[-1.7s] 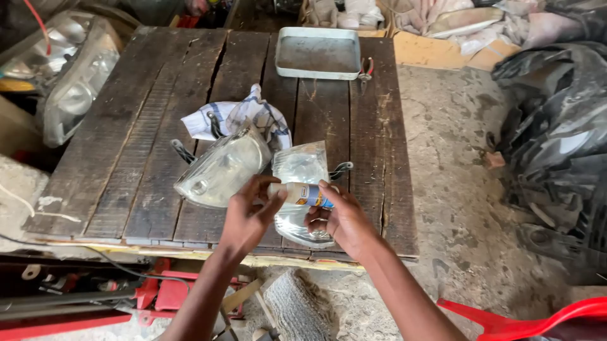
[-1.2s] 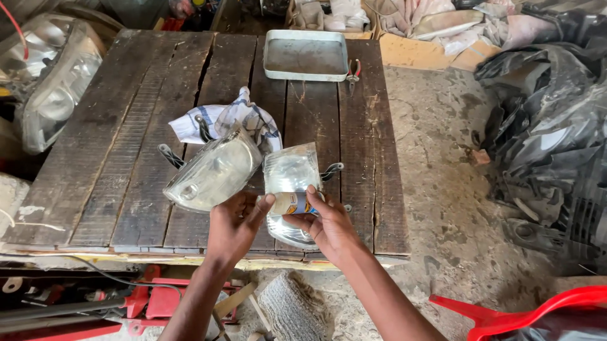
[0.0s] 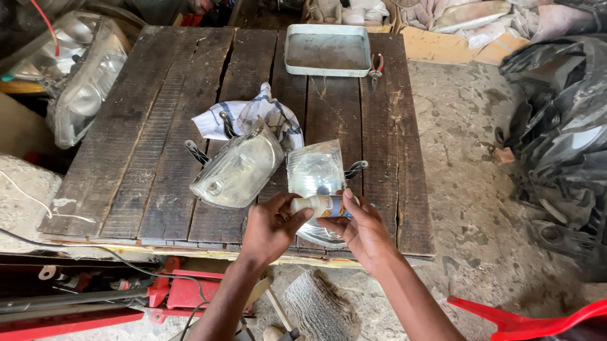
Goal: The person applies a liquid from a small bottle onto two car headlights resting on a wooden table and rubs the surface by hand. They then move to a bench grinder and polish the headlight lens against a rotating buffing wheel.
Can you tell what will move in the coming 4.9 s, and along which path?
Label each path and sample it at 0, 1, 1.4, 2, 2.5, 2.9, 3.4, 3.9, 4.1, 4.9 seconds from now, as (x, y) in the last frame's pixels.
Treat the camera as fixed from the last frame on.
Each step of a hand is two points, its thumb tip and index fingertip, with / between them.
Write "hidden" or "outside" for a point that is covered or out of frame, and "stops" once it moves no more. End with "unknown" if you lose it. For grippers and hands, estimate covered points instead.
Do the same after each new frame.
small white bottle with blue label: (328, 206) (359, 166) (348, 163) (339, 150) (342, 140) (335, 180) (338, 162) (338, 191) (337, 196) (334, 196)
small white bottle cap: (298, 206) (285, 211) (285, 210) (290, 213) (286, 212) (284, 206) (285, 210) (291, 205) (294, 202) (305, 193)
left hand: (308, 213)/(303, 203) (280, 195)/(288, 225) (281, 194)/(286, 223) (286, 199)/(291, 224) (281, 198)/(288, 224) (279, 193)/(287, 216) (283, 198)/(285, 213) (300, 186)/(299, 196) (311, 193)/(306, 198) (320, 202)/(310, 177)
right hand: (345, 191)/(339, 192) (345, 174)/(365, 149) (332, 174)/(351, 146) (323, 160)/(342, 135) (325, 150)/(341, 127) (320, 192)/(330, 172) (324, 170)/(341, 149) (343, 178)/(347, 188) (341, 181)/(345, 192) (346, 180)/(341, 191)

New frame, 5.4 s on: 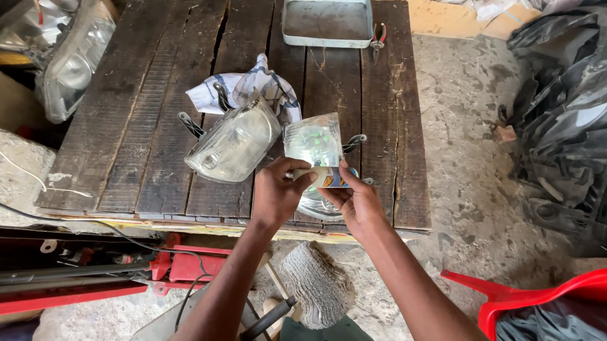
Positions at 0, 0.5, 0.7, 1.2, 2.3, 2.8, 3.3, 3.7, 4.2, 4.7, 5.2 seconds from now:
small white bottle with blue label: (330, 177) (348, 177) (346, 176) (338, 182) (372, 156) (375, 147) (373, 141) (377, 152) stops
small white bottle cap: (301, 175) (305, 177) (307, 177) (312, 181) (354, 155) (372, 136) (381, 146) (400, 191) stops
left hand: (315, 172)/(309, 165) (313, 175)/(300, 180) (326, 184)/(308, 165) (327, 188)/(320, 174) (283, 165)/(285, 181) (283, 175)/(287, 189) (285, 175)/(297, 187) (288, 170)/(296, 184) (280, 156)/(282, 169) (275, 148)/(278, 162) (272, 144)/(270, 155)
right hand: (341, 161)/(335, 172) (343, 162)/(337, 174) (346, 164)/(337, 174) (343, 165)/(332, 183) (380, 162)/(376, 180) (382, 163)/(380, 163) (361, 164)/(375, 150) (374, 172)/(384, 168) (334, 167)/(344, 149) (314, 162)/(320, 133) (301, 168)/(305, 137)

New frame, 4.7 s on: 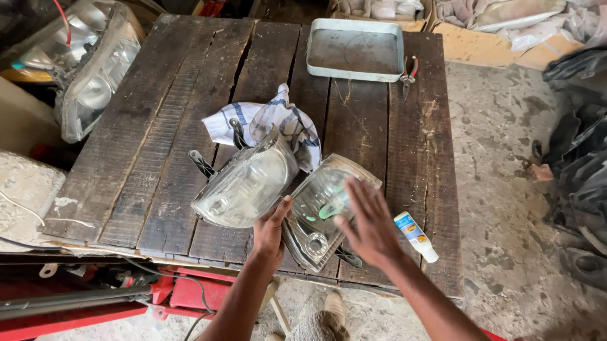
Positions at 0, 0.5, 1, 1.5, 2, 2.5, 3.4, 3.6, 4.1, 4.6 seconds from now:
clear car headlight with black brackets: (327, 210) (325, 204) (338, 202) (336, 201) (331, 205) (335, 207) (341, 203) (326, 210) (332, 208) (335, 209)
left hand: (292, 196)/(293, 209) (288, 193)/(285, 198) (301, 192)/(296, 193) (301, 190)/(299, 195) (294, 197)/(295, 200) (300, 188)/(299, 196) (297, 190)/(304, 199) (293, 196)/(294, 204) (292, 194)/(294, 205) (296, 193)/(282, 214)
right hand: (334, 217)/(343, 182) (320, 225)/(326, 187) (303, 244)/(307, 198) (304, 256)/(304, 212) (330, 201)/(338, 169) (318, 227)/(326, 189) (304, 258)/(305, 216) (349, 194)/(364, 167) (331, 229)/(349, 193) (347, 201)/(368, 173)

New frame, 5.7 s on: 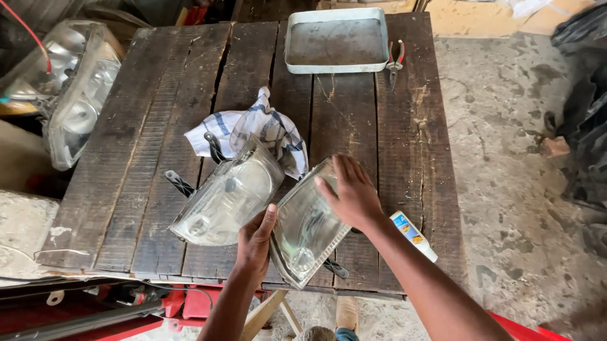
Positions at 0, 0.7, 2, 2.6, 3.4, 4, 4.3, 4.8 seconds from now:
clear car headlight with black brackets: (313, 223) (319, 219) (328, 215) (325, 214) (317, 221) (328, 214) (330, 215) (323, 213)
left hand: (275, 208)/(272, 229) (279, 207)/(283, 210) (269, 211)/(283, 206) (270, 204)/(288, 209) (267, 206)/(285, 212) (269, 206)/(285, 208) (270, 205)/(287, 206) (269, 203)/(275, 223)
right hand: (318, 180)/(335, 153) (342, 211)/(367, 187) (268, 246)/(269, 208) (275, 272)/(272, 231) (337, 172)/(350, 171) (274, 236)/(269, 214) (278, 233)/(275, 208) (279, 263)/(273, 228)

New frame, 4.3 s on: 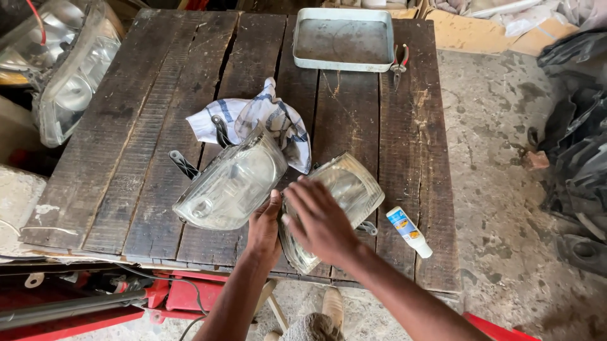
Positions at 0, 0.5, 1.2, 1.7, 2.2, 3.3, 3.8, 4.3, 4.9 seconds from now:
clear car headlight with black brackets: (336, 203) (328, 200) (318, 206) (315, 207) (320, 207) (322, 203) (328, 197) (331, 201) (323, 209)
left hand: (278, 189)/(292, 192) (275, 187)/(280, 207) (272, 185)/(288, 194) (269, 190)/(284, 198) (272, 190)/(286, 199) (270, 190)/(285, 198) (272, 184)/(289, 194) (275, 191)/(288, 194) (278, 186)/(293, 192)
right hand: (285, 216)/(282, 191) (285, 245)/(281, 210) (342, 198)/(368, 176) (343, 188)/(367, 170) (355, 162)/(353, 163) (303, 260)/(325, 223) (279, 237)/(280, 201) (274, 218)/(275, 199) (293, 199)/(293, 174)

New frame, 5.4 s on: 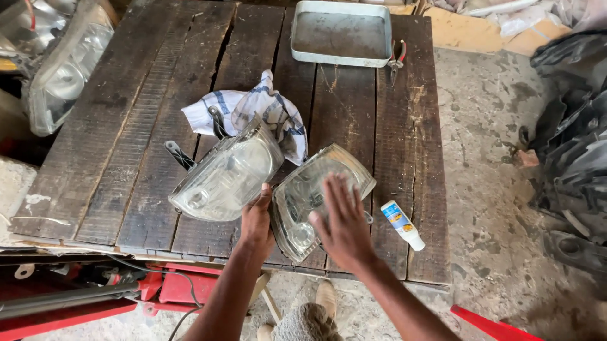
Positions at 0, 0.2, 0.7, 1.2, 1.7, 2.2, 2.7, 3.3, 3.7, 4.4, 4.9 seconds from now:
small white bottle with blue label: (399, 222) (399, 222) (399, 222) (399, 222) (399, 222) (399, 222) (393, 215) (286, 195) (278, 193) (295, 182) (294, 183)
small white bottle cap: (417, 244) (417, 244) (417, 244) (417, 244) (417, 244) (417, 244) (353, 225) (271, 200) (258, 204) (266, 197) (263, 194)
left hand: (269, 184)/(282, 192) (268, 187)/(280, 194) (265, 187)/(276, 188) (265, 186)/(280, 193) (267, 185)/(281, 194) (267, 186)/(279, 192) (267, 184)/(269, 187) (264, 214)/(257, 191) (232, 191)/(252, 213) (244, 180)/(264, 201) (264, 200)/(260, 187)
right hand: (312, 212)/(323, 181) (326, 210)/(342, 178) (329, 217)/(351, 187) (321, 223)/(343, 191) (347, 206)/(368, 183) (346, 207)/(361, 179) (384, 228)/(399, 213) (286, 187)/(301, 187) (277, 191)/(287, 185) (294, 183)/(302, 174) (293, 184)/(302, 173)

